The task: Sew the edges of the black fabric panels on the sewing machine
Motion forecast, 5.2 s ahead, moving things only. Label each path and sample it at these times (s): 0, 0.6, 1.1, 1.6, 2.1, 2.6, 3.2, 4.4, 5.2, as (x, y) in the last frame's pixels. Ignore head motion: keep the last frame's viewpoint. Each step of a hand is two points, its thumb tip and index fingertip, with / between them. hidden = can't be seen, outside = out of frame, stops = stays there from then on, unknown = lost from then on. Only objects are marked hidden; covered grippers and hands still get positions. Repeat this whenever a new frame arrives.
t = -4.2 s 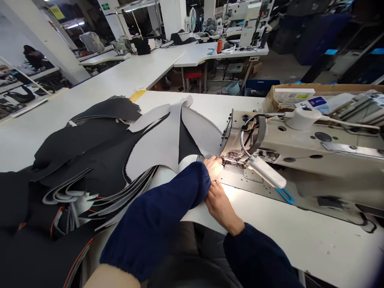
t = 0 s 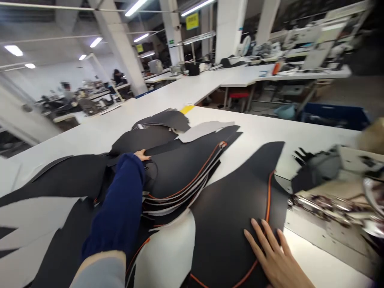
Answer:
black fabric panel with orange piping: (237, 216) (230, 210) (240, 190) (231, 194) (238, 196) (240, 194) (237, 201) (241, 184) (249, 173)
grey-backed curved fabric panel: hidden (220, 140) (245, 245) (244, 260) (249, 261) (256, 266) (253, 254) (263, 204) (268, 193)
left hand: (156, 155)/(146, 150) (201, 158)/(201, 156) (290, 232)/(276, 209) (274, 229)/(272, 214) (288, 230)/(285, 215) (300, 238)/(292, 215) (286, 253)/(286, 236) (286, 238)/(284, 232) (283, 235)/(287, 229)
right hand: (252, 280)/(247, 235) (245, 264)/(238, 231) (249, 277)/(246, 256) (248, 274)/(242, 259) (252, 284)/(247, 272) (261, 286)/(254, 271) outside/(255, 280) (275, 276)/(267, 255) (273, 263)/(268, 252)

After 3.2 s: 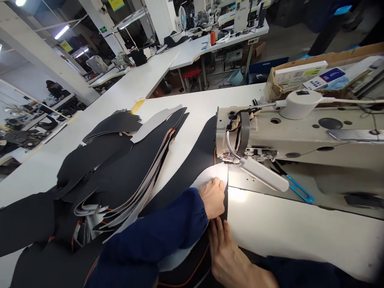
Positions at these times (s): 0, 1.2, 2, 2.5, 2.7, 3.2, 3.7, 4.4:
black fabric panel with orange piping: (185, 176) (184, 160) (188, 148) (186, 146) (186, 143) (184, 143) (181, 147) (182, 148)
grey-backed curved fabric panel: (201, 212) (204, 169) (206, 159) (205, 155) (206, 151) (206, 148) (204, 144) (203, 143)
left hand: (219, 200)/(222, 186) (221, 188)/(222, 183) (218, 187)/(223, 181) (219, 186)/(220, 183) (220, 183)/(223, 178) (219, 184)/(218, 183) (222, 178)/(220, 177) (216, 183)/(219, 179)
right hand: (209, 253)/(207, 229) (216, 220)/(211, 207) (214, 211)/(211, 205) (216, 204)/(212, 201) (216, 201)/(213, 204) (214, 201)/(211, 198) (216, 194)/(212, 185) (215, 195)/(212, 186)

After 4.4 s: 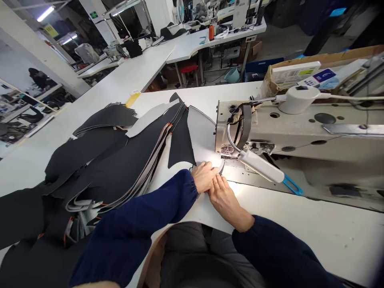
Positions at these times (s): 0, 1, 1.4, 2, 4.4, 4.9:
grey-backed curved fabric panel: (202, 138) (202, 134) (203, 134) (201, 129) outside outside
black fabric panel with orange piping: (120, 164) (120, 164) (120, 164) (120, 164) (129, 147) (157, 164)
left hand: (213, 177)/(216, 173) (212, 174)/(215, 174) (216, 178)/(215, 177) (219, 166)/(219, 166) (150, 175)/(157, 166) (113, 157)/(110, 153)
right hand: (212, 189)/(209, 180) (226, 183)/(220, 176) (225, 181)/(220, 176) (226, 176)/(221, 169) unknown

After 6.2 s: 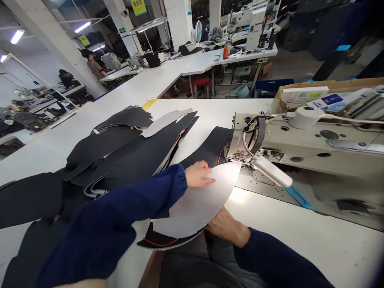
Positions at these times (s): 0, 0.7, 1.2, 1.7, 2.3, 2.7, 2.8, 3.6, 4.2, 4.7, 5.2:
black fabric panel with orange piping: (195, 162) (188, 169) (192, 168) (194, 167) (194, 167) (194, 167) (194, 167) (190, 172) (193, 167) (195, 160) (197, 155)
grey-backed curved fabric panel: (198, 200) (197, 215) (203, 212) (206, 212) (207, 212) (207, 212) (207, 212) (204, 194) (210, 180) (212, 172) (214, 168)
left hand: (216, 181)/(214, 177) (219, 183)/(220, 175) (229, 178)/(230, 173) (231, 179)/(233, 173) (231, 177)/(232, 171) (231, 177)/(233, 172) (231, 178)/(233, 172) (218, 212)/(226, 192) (225, 199)/(227, 183) (224, 196)/(226, 189) (225, 192)/(228, 186)
right hand: (205, 217)/(198, 213) (203, 222)/(199, 215) (208, 223)/(205, 217) (211, 220)/(205, 213) (212, 218)/(206, 211) (212, 220)/(205, 211) (212, 220)/(205, 211) (209, 248)/(206, 226) (217, 234)/(214, 222) (221, 216)/(217, 212) (218, 218)/(215, 209)

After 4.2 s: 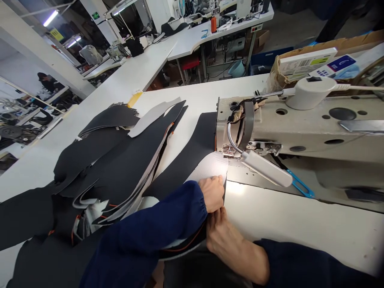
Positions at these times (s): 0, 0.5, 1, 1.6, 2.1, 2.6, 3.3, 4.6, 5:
black fabric panel with orange piping: (183, 164) (185, 156) (186, 150) (187, 143) (187, 138) (184, 136) (183, 137) stops
grey-backed curved fabric panel: (203, 176) (205, 167) (206, 162) (206, 157) (206, 150) (206, 142) (205, 138) (203, 133) (203, 133)
left hand: (219, 196)/(221, 177) (217, 193)/(221, 184) (218, 188)/(222, 181) (216, 188)/(218, 184) (215, 183)/(219, 176) (217, 180)/(220, 172) (218, 178)/(219, 177) (208, 177)/(216, 171) (216, 175)/(218, 176)
right hand: (213, 233)/(210, 219) (216, 213)/(213, 209) (213, 217)/(210, 206) (213, 208)/(209, 200) (212, 202)/(209, 193) (213, 199)/(211, 194) (218, 187)/(213, 178) (221, 181)/(219, 173) (229, 184)/(224, 180)

